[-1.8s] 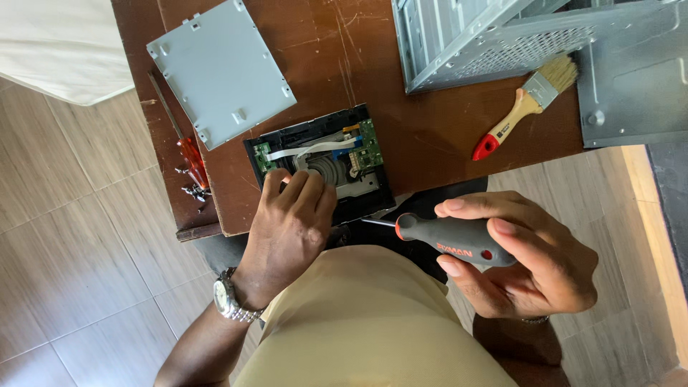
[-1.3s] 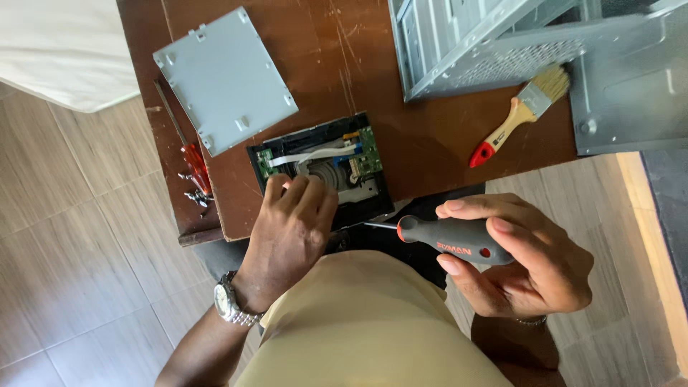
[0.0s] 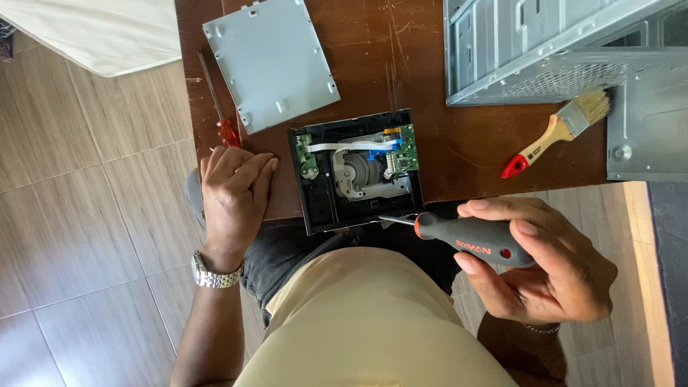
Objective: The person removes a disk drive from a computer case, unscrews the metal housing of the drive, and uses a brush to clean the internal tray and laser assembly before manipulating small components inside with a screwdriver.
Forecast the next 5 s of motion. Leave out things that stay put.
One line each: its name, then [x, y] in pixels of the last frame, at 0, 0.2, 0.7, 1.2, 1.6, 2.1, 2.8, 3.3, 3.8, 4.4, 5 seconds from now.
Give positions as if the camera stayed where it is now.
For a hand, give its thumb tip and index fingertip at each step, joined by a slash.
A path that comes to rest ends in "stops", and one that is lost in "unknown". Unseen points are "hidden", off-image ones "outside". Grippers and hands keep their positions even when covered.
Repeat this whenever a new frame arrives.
grey and red handled screwdriver: [464, 234] [471, 239] [473, 229] [450, 194] [427, 190] [404, 191] [366, 195] [368, 210] [391, 191] [392, 177] [384, 175]
open black disk drive: [357, 172] [357, 172] [356, 171] [383, 180] stops
left hand: [270, 156]/[270, 158] [257, 164]/[258, 165] [337, 230]/[324, 217] [355, 233]/[343, 221] [355, 233]/[344, 221] [355, 233]/[344, 221] [352, 235]/[340, 221] [350, 224]/[349, 169] [403, 210]/[387, 179] [396, 200]/[382, 165] [403, 202]/[381, 171]
right hand: [470, 247]/[516, 226] [479, 251]/[530, 229] [488, 243]/[557, 210] [455, 209]/[518, 176] [431, 204]/[478, 171] [392, 205]/[439, 174] [377, 205]/[380, 175] [380, 232]/[367, 178] [392, 200]/[391, 171] [383, 212]/[396, 162] [375, 209]/[388, 161]

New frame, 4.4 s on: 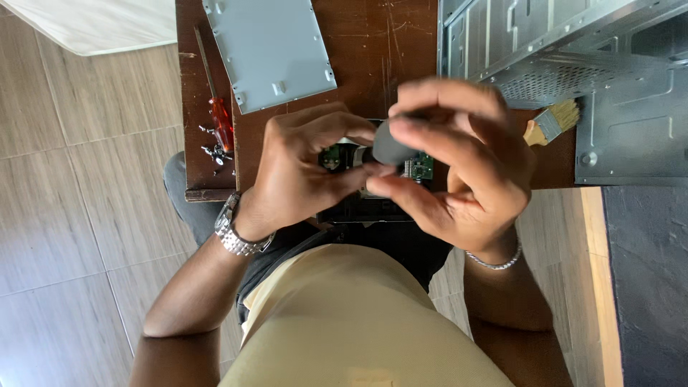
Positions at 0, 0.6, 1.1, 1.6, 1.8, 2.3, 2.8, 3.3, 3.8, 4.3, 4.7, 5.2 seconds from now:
grey and red handled screwdriver: [392, 143] [384, 142] [391, 149] [384, 153] [388, 151] [379, 137] [380, 137] [379, 133] [378, 144] [383, 144] [387, 129] [463, 159]
left hand: [392, 171]/[380, 136] [398, 174]/[378, 143] [390, 179]/[384, 147] [387, 185]/[387, 155] [388, 183]/[390, 158] [387, 171]/[374, 154] [383, 172]/[376, 145] [382, 173]/[370, 142] [380, 177]/[358, 152] [384, 178]/[372, 160] [367, 167]/[368, 140] [363, 179]/[355, 166]
right hand: [385, 170]/[400, 120] [377, 168]/[394, 118] [394, 159]/[401, 124] [389, 167]/[390, 128] [382, 163]/[391, 121] [387, 152]/[385, 114] [379, 154]/[390, 120] [377, 154]/[401, 127] [372, 167]/[388, 129] [389, 170]/[389, 134] [377, 155]/[402, 123] [461, 177]/[535, 153]

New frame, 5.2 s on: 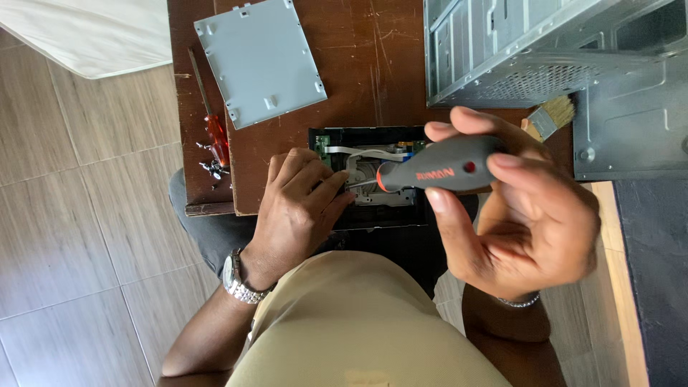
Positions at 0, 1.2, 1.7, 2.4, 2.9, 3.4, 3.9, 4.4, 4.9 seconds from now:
grey and red handled screwdriver: [435, 169] [510, 190] [493, 189] [506, 202] [517, 196] hidden hidden hidden hidden
white ribbon cable with blue tip: [365, 153] [365, 153] [373, 149] [379, 152] [313, 116] [299, 140] [323, 145] stops
small green circuit board: [413, 168] [413, 168] [413, 168] [413, 168] [413, 168] [414, 161] [406, 159] [398, 172] [412, 159]
left hand: [354, 188]/[344, 176] [316, 201]/[304, 194] [347, 150]/[353, 143] [363, 146]/[359, 148] [336, 118]/[309, 76] [333, 124]/[315, 87] [338, 136]/[331, 125] [343, 144]/[335, 128] [337, 146]/[324, 114]
right hand: [437, 186]/[500, 162] [529, 201]/[597, 167] [489, 199]/[565, 157] [490, 211]/[558, 179] [517, 209]/[587, 176] [407, 181]/[429, 168] [410, 175]/[417, 181] [410, 190]/[405, 187] [462, 201]/[450, 174]

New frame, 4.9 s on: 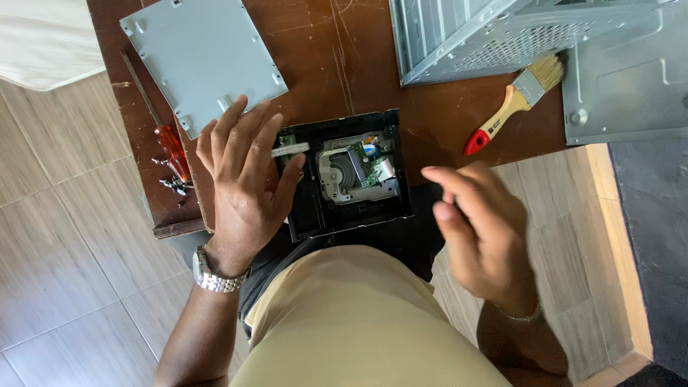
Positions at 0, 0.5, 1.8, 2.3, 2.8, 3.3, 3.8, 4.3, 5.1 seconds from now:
grey and red handled screwdriver: hidden [513, 218] [526, 215] [520, 218] [497, 204] [498, 171] [459, 122] [446, 107] [397, 112]
white ribbon cable with blue tip: [288, 151] [334, 146] [356, 143] [257, 148] [281, 141] [308, 166] [318, 161] stops
left hand: [302, 152]/[281, 119] [368, 200]/[354, 169] [344, 145]/[338, 123] [285, 129]/[240, 94] [301, 161]/[330, 151] [321, 187]/[332, 162] [320, 183]/[330, 162] [316, 179]/[331, 161] [315, 179]/[329, 161]
right hand: [444, 203]/[429, 172] [508, 197]/[518, 155] [536, 200]/[547, 166] [536, 231]/[580, 191] [511, 233]/[565, 180] [528, 196]/[584, 146] [493, 145]/[542, 101] [475, 127]/[519, 82] [417, 142]/[448, 89]

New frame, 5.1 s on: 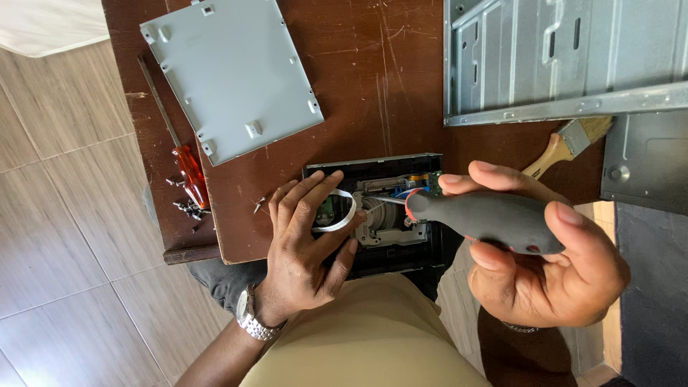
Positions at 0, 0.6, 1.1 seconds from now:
grey and red handled screwdriver: [473, 215] [450, 209] [432, 225]
open black disk drive: [374, 218] [375, 218] [387, 264]
white ribbon cable with blue tip: [350, 213] [350, 211] [380, 236]
left hand: [351, 238]/[366, 215] [360, 236]/[364, 214] [378, 228]/[377, 184]
right hand: [488, 244]/[554, 223] [412, 220]/[502, 197] [408, 230]/[422, 193]

